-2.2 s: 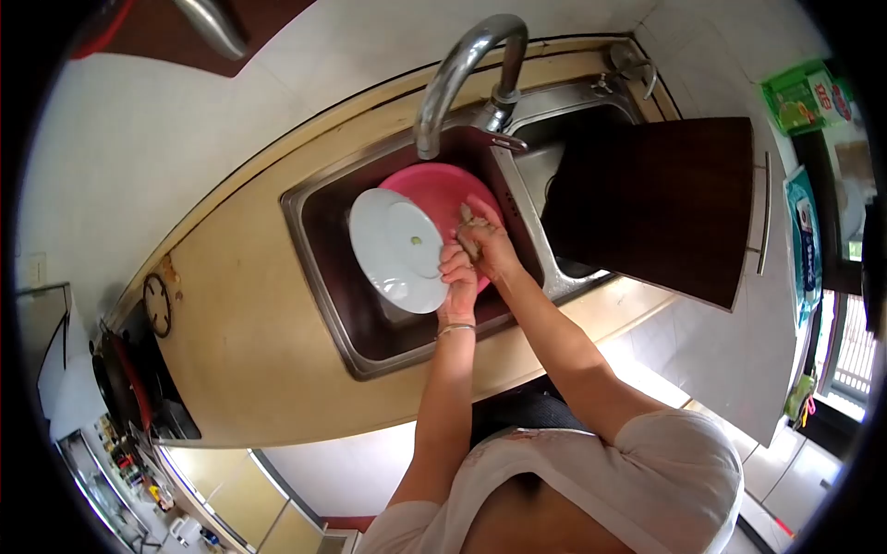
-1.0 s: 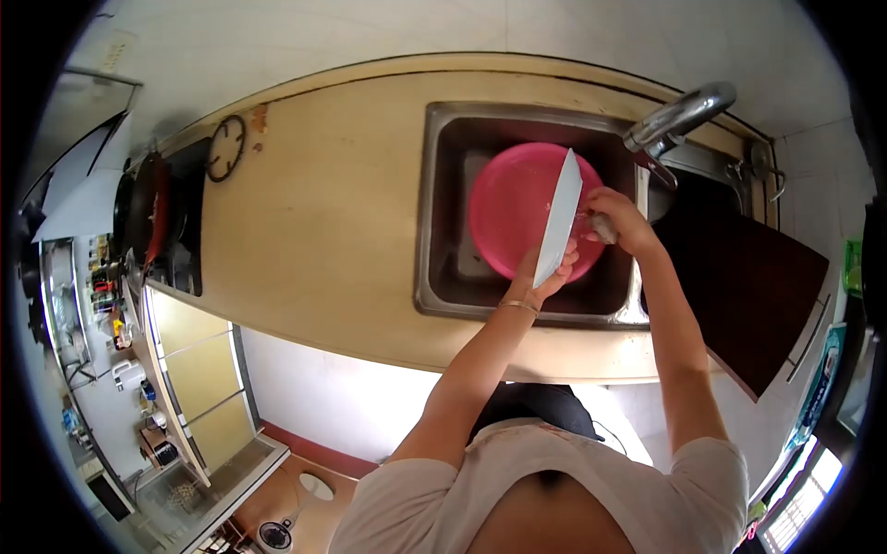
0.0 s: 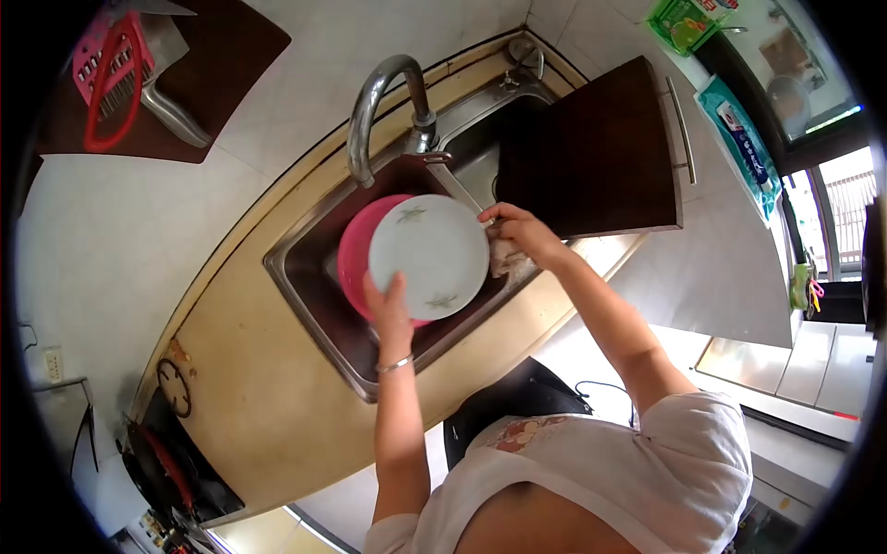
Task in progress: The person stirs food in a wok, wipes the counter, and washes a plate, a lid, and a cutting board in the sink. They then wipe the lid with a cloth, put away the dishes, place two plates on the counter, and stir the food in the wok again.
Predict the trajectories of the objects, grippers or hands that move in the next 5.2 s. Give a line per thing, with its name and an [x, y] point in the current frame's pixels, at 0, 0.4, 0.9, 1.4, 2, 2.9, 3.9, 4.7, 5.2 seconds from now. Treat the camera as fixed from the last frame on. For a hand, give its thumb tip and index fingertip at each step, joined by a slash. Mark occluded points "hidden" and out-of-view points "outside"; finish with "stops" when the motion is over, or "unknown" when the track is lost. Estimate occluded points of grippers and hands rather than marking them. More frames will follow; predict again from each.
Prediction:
white plate with leaf pattern: [430, 258] [509, 202] [500, 174] [492, 174] stops
grey-beige dishcloth: [506, 255] [571, 220] hidden hidden hidden [482, 150] outside [278, 537] outside
left hand: [400, 273]/[384, 260] [470, 216]/[453, 206] [410, 327]/[396, 311] [405, 335]/[397, 324] [410, 330]/[399, 322] [421, 306]/[402, 294] outside outside [203, 547]/[198, 548]
right hand: [494, 225]/[483, 225] [554, 192]/[556, 194] [524, 171]/[523, 170] [516, 178]/[517, 173] [509, 157]/[512, 155] [476, 132]/[483, 133] outside [279, 541]/[282, 535] [323, 552]/[334, 553]

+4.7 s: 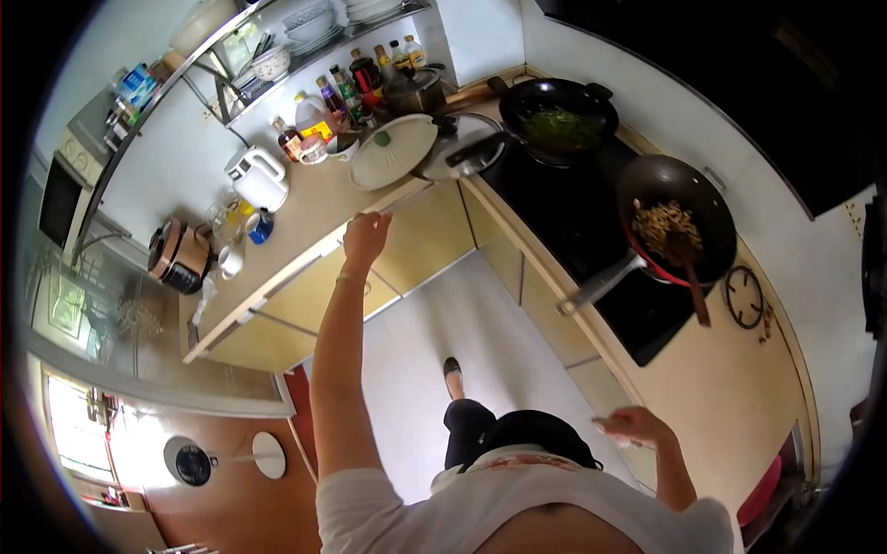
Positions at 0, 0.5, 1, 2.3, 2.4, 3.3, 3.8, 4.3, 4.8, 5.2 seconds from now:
grey-beige dishcloth: [615, 431] [551, 493] [513, 478] outside outside [758, 513] [740, 496] [774, 498] [740, 491] [764, 494]
large cream lid with green knob: [392, 151] [405, 168] [389, 179] hidden hidden hidden hidden hidden hidden hidden
left hand: [389, 214]/[381, 221] [393, 142]/[386, 130] [383, 152]/[379, 146] unknown
right hand: [606, 430]/[610, 432] [550, 471]/[553, 489] [526, 459]/[506, 484] outside outside [761, 511]/[759, 509] [743, 496]/[743, 492] [771, 502]/[774, 497] [740, 494]/[739, 489] [756, 504]/[758, 502]

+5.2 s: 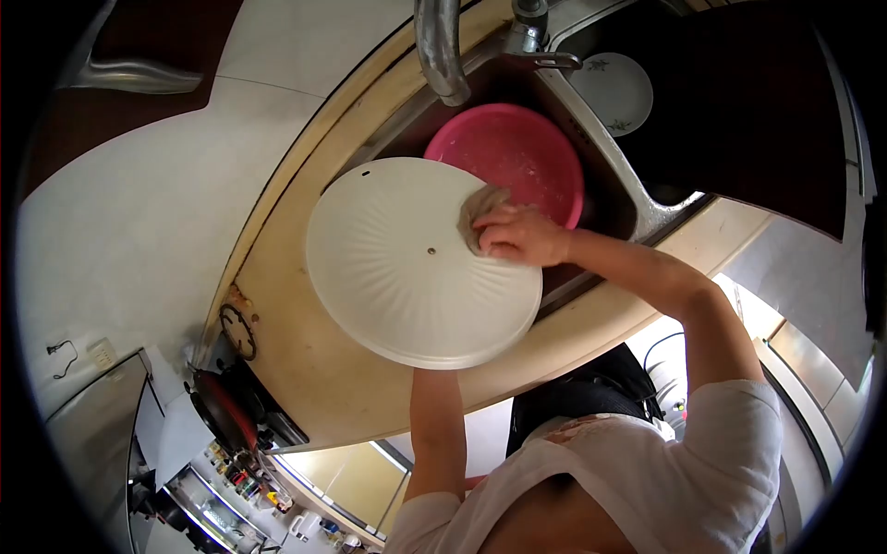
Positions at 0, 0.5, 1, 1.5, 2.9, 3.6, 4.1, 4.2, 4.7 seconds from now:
grey-beige dishcloth: [481, 216] [366, 211] [470, 236] [411, 289] [458, 180] [456, 248] [374, 183] [375, 171] [484, 159]
right hand: [494, 244]/[491, 237] [386, 245]/[373, 235] [468, 227]/[461, 220] [426, 290]/[399, 272] [462, 191]/[456, 183] [486, 276]/[468, 256] [392, 185]/[373, 184] [387, 171]/[371, 170] [494, 169]/[484, 160]

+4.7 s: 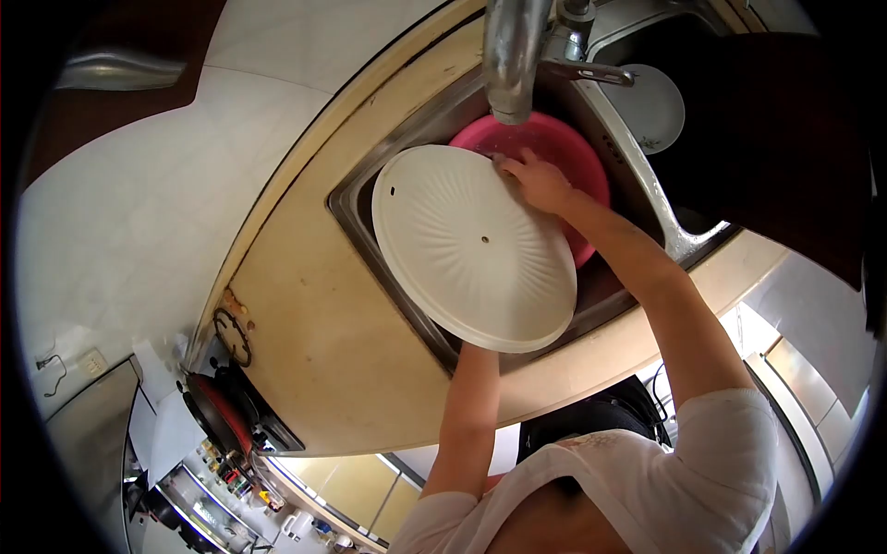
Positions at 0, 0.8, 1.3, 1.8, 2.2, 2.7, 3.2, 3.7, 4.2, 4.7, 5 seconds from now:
grey-beige dishcloth: [504, 169] [450, 195] [397, 176] [463, 180] [509, 185] [425, 272] [484, 161] [504, 296] [462, 154] [464, 293] [536, 303]
large cream lid with green knob: [475, 247] [474, 251] [472, 247] [475, 246] [481, 250] [482, 251] [478, 249] [481, 250] [476, 249] [494, 259] [530, 280]
left hand: [452, 252]/[495, 230] [352, 303]/[395, 250] [396, 270]/[393, 247] [390, 269]/[394, 246] [378, 269]/[394, 256] [377, 271]/[394, 264] [378, 269]/[397, 261] [379, 265]/[397, 256] [375, 266]/[395, 261] [389, 247]/[399, 235] [364, 235]/[381, 225]
right hand: [515, 181]/[505, 170] [458, 198]/[441, 191] [410, 179]/[393, 176] [537, 170]/[523, 157] [512, 214]/[500, 202] [440, 317]/[414, 305] [474, 185]/[460, 161] [520, 329]/[494, 311] [453, 181]/[442, 152] [483, 358]/[454, 309] [551, 331]/[538, 314]

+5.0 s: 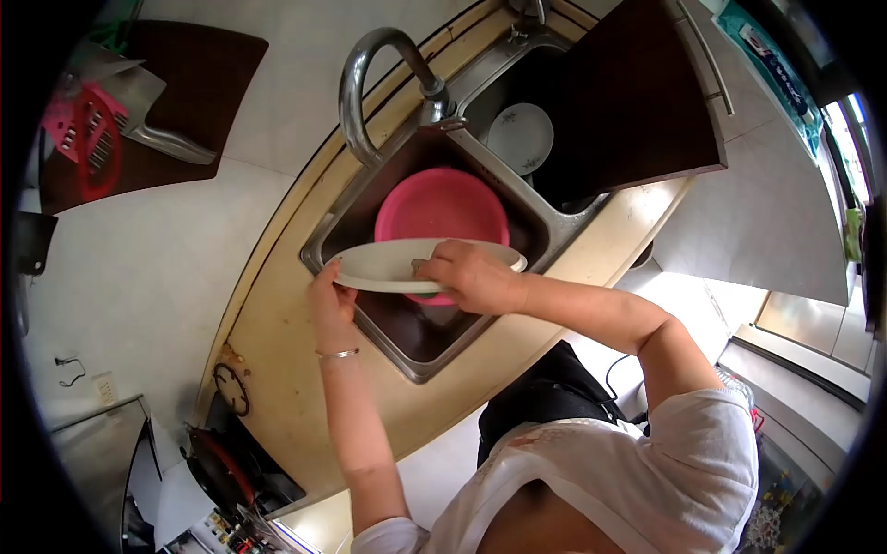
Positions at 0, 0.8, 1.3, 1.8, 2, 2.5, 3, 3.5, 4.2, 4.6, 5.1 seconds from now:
grey-beige dishcloth: [423, 269] [475, 200] [448, 245] [431, 282] [406, 326] [312, 240] [395, 314] [315, 229] [415, 311] [456, 216] [436, 254]
large cream lid with green knob: [428, 266] [371, 273] [336, 300] [344, 284] [362, 277] [379, 290] [366, 282] [375, 297] [348, 284] [339, 301] [346, 289]
left hand: [321, 259]/[332, 255] [276, 297]/[280, 299] [249, 343]/[261, 332] [297, 345]/[300, 329] [317, 341]/[321, 324] [325, 345]/[320, 328] [331, 344]/[331, 325] [326, 356]/[318, 338] [317, 354]/[317, 336] [311, 372]/[300, 359] [329, 344]/[323, 333]
right hand: [442, 290]/[424, 274] [446, 180]/[446, 180] [454, 242]/[453, 235] [441, 296]/[445, 292] [410, 364]/[405, 353] [311, 241]/[300, 231] [406, 348]/[383, 340] [329, 231]/[311, 221] [433, 335]/[419, 338] [446, 222]/[441, 214] [430, 253]/[434, 253]

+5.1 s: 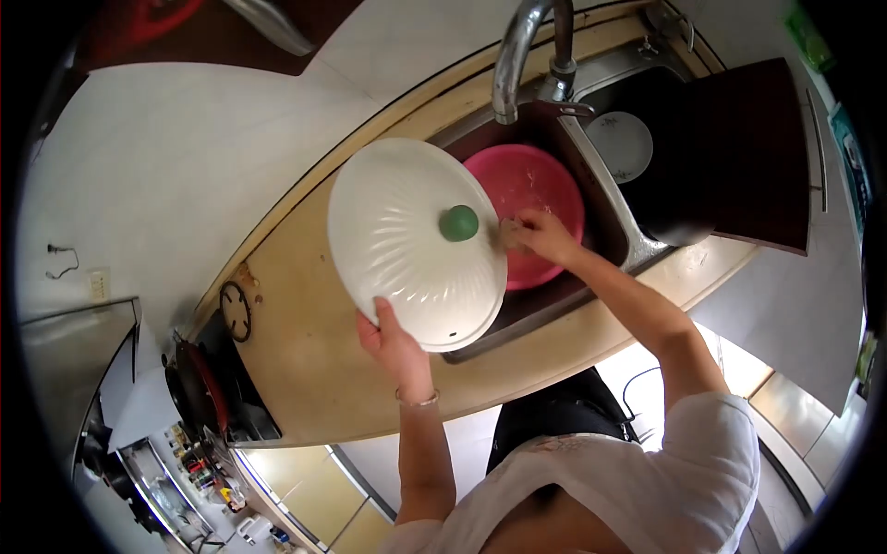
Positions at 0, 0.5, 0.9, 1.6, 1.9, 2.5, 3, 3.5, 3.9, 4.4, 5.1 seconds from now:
grey-beige dishcloth: [511, 234] [424, 228] [430, 160] [503, 222] [487, 249] [441, 179] [493, 277] [511, 236] [518, 315] hidden hidden
large cream lid with green knob: [417, 244] [467, 235] [443, 260] [398, 270] [376, 272] [394, 292] [385, 260] [378, 262] [395, 301] [476, 354] [548, 269]
left hand: [380, 300]/[376, 286] [424, 272]/[419, 254] [383, 299]/[389, 296] [342, 333]/[340, 323] [357, 361]/[341, 345] [353, 386]/[335, 365] [358, 335]/[353, 315] [357, 345]/[349, 323] [372, 385]/[374, 369] [470, 432]/[475, 429] [468, 340]/[472, 327]
right hand: [510, 232]/[512, 233] [401, 292]/[401, 276] [377, 117]/[403, 128] [505, 194]/[495, 217] [500, 222]/[485, 242] [417, 157]/[434, 165] [504, 254]/[501, 271] [506, 235]/[511, 228] [482, 204]/[478, 196] [594, 331]/[570, 307] [651, 255]/[629, 225]

